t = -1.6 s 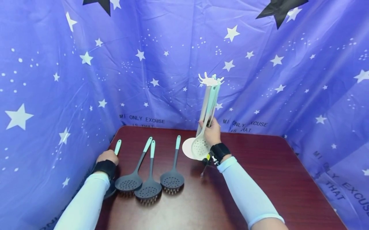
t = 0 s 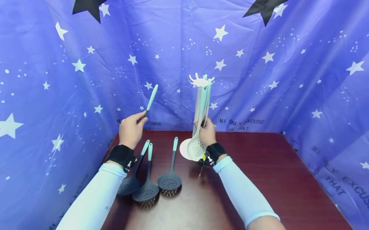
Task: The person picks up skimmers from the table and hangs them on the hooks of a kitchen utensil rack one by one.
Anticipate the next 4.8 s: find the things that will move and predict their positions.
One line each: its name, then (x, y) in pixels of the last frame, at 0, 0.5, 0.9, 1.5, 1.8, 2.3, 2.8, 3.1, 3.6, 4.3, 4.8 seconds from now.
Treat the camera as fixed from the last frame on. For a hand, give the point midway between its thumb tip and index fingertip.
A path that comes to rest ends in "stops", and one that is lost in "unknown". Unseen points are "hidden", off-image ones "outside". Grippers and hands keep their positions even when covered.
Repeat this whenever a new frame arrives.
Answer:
dark gray skimmer with mint handle: (144, 117) (162, 110) (170, 108) (172, 110) (173, 112) (173, 116) (188, 121) stops
dark gray skimmer with mint handle: (135, 170) (135, 170) (135, 170) (135, 170) (135, 170) (135, 170) (135, 170) (135, 170) (135, 162) (136, 163) (134, 154)
left hand: (149, 114) (167, 109) (173, 108) (177, 109) (177, 111) (176, 113) (148, 125) (139, 145) (139, 163) (139, 165) (136, 156)

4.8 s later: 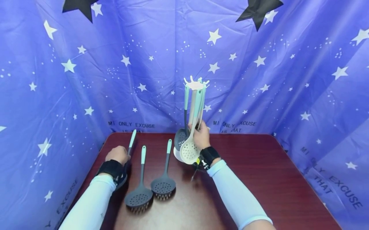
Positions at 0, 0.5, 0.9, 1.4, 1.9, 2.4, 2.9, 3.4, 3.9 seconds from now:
dark gray skimmer with mint handle: (128, 157) (134, 136) (141, 120) (148, 109) (158, 107) (162, 110) (164, 113) (177, 120) (177, 120)
left hand: (129, 159) (138, 133) (146, 118) (152, 110) (163, 108) (167, 111) (169, 113) (158, 121) (134, 144)

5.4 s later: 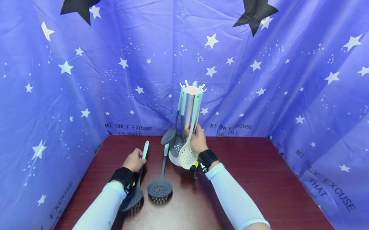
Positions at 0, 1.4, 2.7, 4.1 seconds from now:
dark gray skimmer with mint handle: (140, 177) (157, 119) (159, 114) (163, 123)
left hand: (146, 159) (160, 106) (164, 104) (161, 126)
right hand: (189, 127) (184, 128) (180, 130) (181, 129)

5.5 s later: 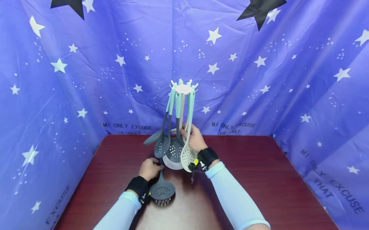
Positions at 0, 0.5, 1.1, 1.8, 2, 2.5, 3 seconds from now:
dark gray skimmer with mint handle: (161, 174) (158, 176) (124, 159) (140, 143) (155, 143) (171, 143) (174, 142)
left hand: (163, 165) (158, 168) (124, 149) (145, 132) (158, 135) (175, 136) (178, 135)

